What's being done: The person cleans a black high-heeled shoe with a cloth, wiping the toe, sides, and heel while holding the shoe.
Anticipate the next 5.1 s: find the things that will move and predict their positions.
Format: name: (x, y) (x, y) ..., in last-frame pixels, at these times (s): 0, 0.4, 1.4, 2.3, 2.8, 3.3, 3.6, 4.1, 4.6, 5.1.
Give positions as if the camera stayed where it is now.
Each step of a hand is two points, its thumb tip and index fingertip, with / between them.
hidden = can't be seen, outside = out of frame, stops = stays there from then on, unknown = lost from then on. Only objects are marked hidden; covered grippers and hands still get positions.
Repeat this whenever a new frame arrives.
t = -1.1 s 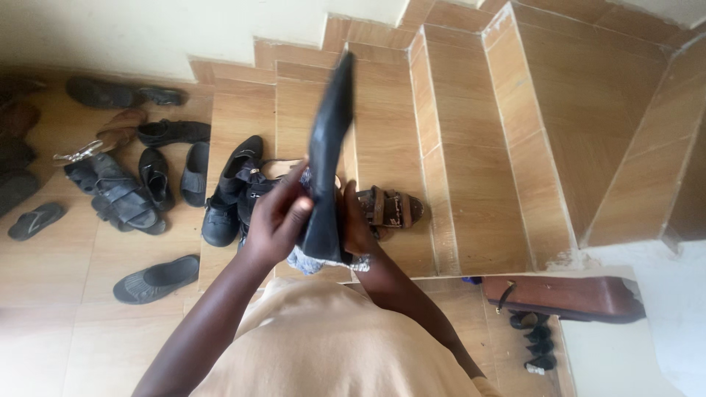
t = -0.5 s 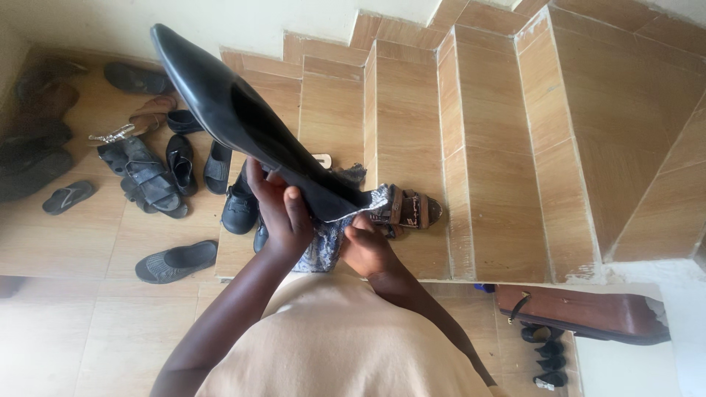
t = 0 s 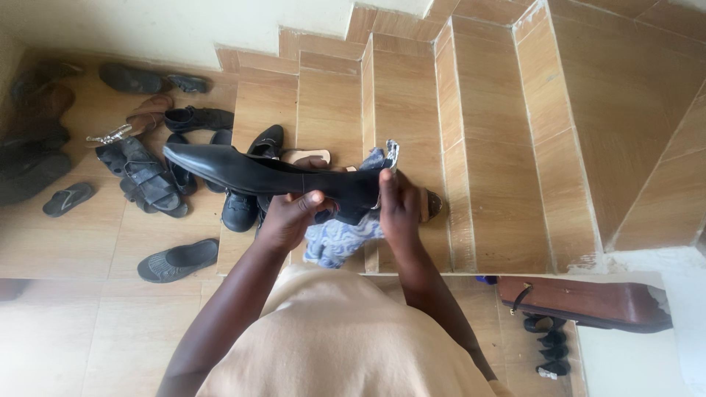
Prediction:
black pointed high-heeled shoe with snakeskin heel: (285, 180) (307, 201) (277, 178) (284, 174) (264, 179) (301, 177) (280, 174) (304, 171) (312, 161) (308, 171)
blue-grey patterned cloth: (347, 226) (381, 180) (336, 221) (328, 233) (349, 219) (318, 219) (332, 225) (331, 246) (328, 228) (353, 172)
left hand: (320, 196)/(323, 161) (351, 204)/(334, 176) (312, 186)/(304, 161) (309, 181)/(334, 179) (295, 170)/(319, 165) (273, 170)/(319, 172) (269, 177)/(302, 169) (320, 213)/(324, 204) (314, 223)/(306, 195) (297, 241)/(293, 203)
right hand: (387, 175)/(382, 196) (394, 184)/(381, 158) (374, 172)/(346, 161) (315, 215)/(329, 195) (368, 184)/(361, 186) (316, 228)/(329, 215) (346, 208)/(353, 197) (349, 210)/(334, 208) (328, 222)/(327, 200) (313, 229)/(318, 211)

